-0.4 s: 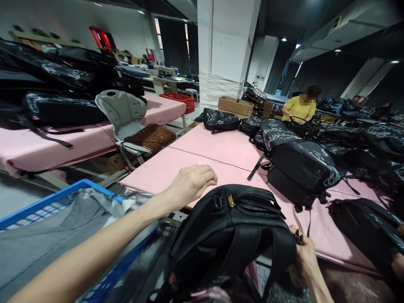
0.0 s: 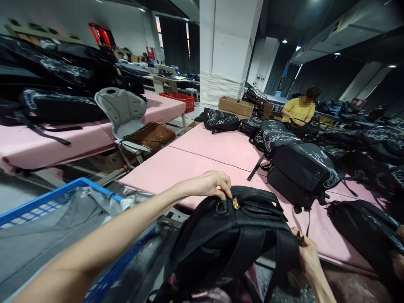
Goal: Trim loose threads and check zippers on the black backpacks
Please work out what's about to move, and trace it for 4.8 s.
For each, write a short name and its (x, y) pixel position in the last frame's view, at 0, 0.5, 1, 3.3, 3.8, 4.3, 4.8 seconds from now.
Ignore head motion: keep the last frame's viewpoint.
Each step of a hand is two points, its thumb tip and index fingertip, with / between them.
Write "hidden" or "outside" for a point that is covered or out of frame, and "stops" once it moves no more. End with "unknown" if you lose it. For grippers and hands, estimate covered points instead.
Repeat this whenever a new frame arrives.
black backpack with white scribbles: (227, 240) (226, 238) (219, 239) (229, 231) stops
small black thread snips: (300, 240) (312, 219) (269, 221) (277, 234) (275, 245) (274, 249) (278, 254)
left hand: (227, 202)/(231, 202) (231, 191)/(232, 196) (229, 194)/(233, 197) unknown
right hand: (287, 244)/(284, 234) (301, 218)/(299, 208) (264, 220)/(259, 213) (266, 233)/(266, 230) (264, 248)/(265, 243) (262, 253)/(262, 246) (266, 256)/(263, 247)

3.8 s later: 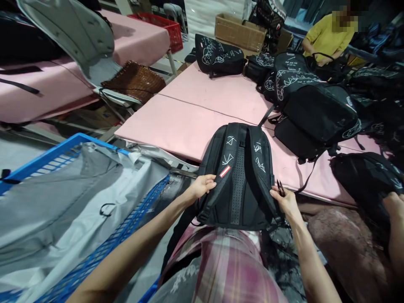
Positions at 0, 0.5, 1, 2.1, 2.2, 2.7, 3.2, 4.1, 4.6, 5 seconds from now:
black backpack with white scribbles: (237, 177) (237, 178) (239, 179) (240, 178) (239, 178) (238, 177) (237, 165) (238, 168) (237, 173) (237, 177)
small black thread snips: (281, 189) (281, 191) (285, 195) (288, 200) (287, 199) (274, 161) hidden hidden hidden hidden
left hand: (218, 184)/(220, 180) (219, 191)/(222, 180) (217, 202)/(215, 183) (216, 203)/(219, 186) (216, 199)/(219, 186) (222, 146)/(215, 128) unknown
right hand: (270, 190)/(271, 187) (269, 194)/(268, 189) (273, 197)/(270, 190) (275, 200)/(272, 194) (276, 198)/(272, 193) (266, 161)/(272, 150) (279, 134)/(275, 138) (280, 139)/(277, 142) unknown

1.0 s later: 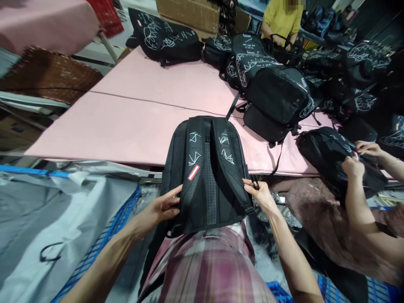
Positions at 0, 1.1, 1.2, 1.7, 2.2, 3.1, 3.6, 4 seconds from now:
black backpack with white scribbles: (207, 177) (207, 176) (207, 176) (204, 175) (207, 161) (207, 165) (209, 170) (209, 174)
small black thread snips: (255, 183) (259, 186) (257, 185) (241, 150) hidden hidden hidden hidden
left hand: (182, 208)/(182, 187) (180, 211)/(186, 190) (179, 206)/(186, 190) (179, 145)/(166, 125) unknown
right hand: (243, 187)/(241, 180) (246, 189)/(244, 183) (247, 188)/(245, 182) (234, 152)/(239, 139) (246, 122)/(243, 126) (248, 126)/(245, 130) unknown

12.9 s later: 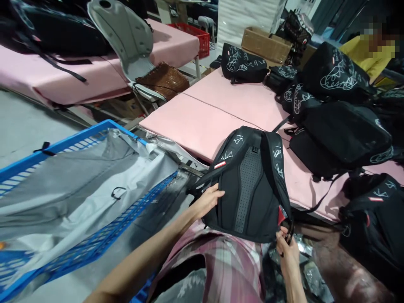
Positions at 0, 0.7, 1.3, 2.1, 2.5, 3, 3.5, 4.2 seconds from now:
black backpack with white scribbles: (247, 185) (242, 180) (239, 181) (238, 180) (236, 178) (238, 176) (244, 181) (249, 173)
small black thread snips: (290, 235) (245, 191) (238, 175) (226, 170) (224, 176) (222, 176) (269, 146) (285, 144)
left hand: (225, 194)/(230, 187) (209, 169)/(223, 163) (223, 168)/(225, 163) (220, 166)/(220, 169) (206, 153)/(211, 158) (204, 147)/(209, 144) (221, 130)/(226, 127) (240, 132)/(240, 136)
right hand: (281, 233)/(283, 229) (244, 193)/(245, 189) (236, 175)/(238, 173) (229, 171)/(228, 172) (228, 177)/(228, 176) (227, 178)/(226, 179) (269, 147)/(271, 146) (280, 142)/(276, 146)

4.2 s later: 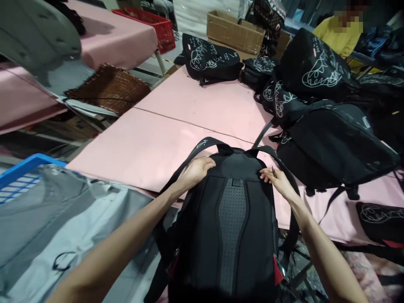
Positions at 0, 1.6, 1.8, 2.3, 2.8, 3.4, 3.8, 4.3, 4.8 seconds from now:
black backpack with white scribbles: (229, 227) (222, 223) (226, 226) (233, 178) (239, 219) (229, 240) (229, 235) stops
small black thread snips: (270, 173) (215, 172) (248, 172) (250, 198) (252, 228) (244, 211) (239, 209) (242, 209) (234, 209)
left hand: (210, 165)/(213, 168) (204, 170)/(204, 179) (218, 162)/(222, 169) (237, 177)/(235, 169) (230, 213)/(229, 214) (221, 225)/(229, 224) (220, 223)/(229, 220) (222, 221)/(230, 219) (223, 220)/(229, 220)
right hand: (264, 171)/(260, 174) (221, 171)/(221, 169) (246, 172)/(245, 167) unknown

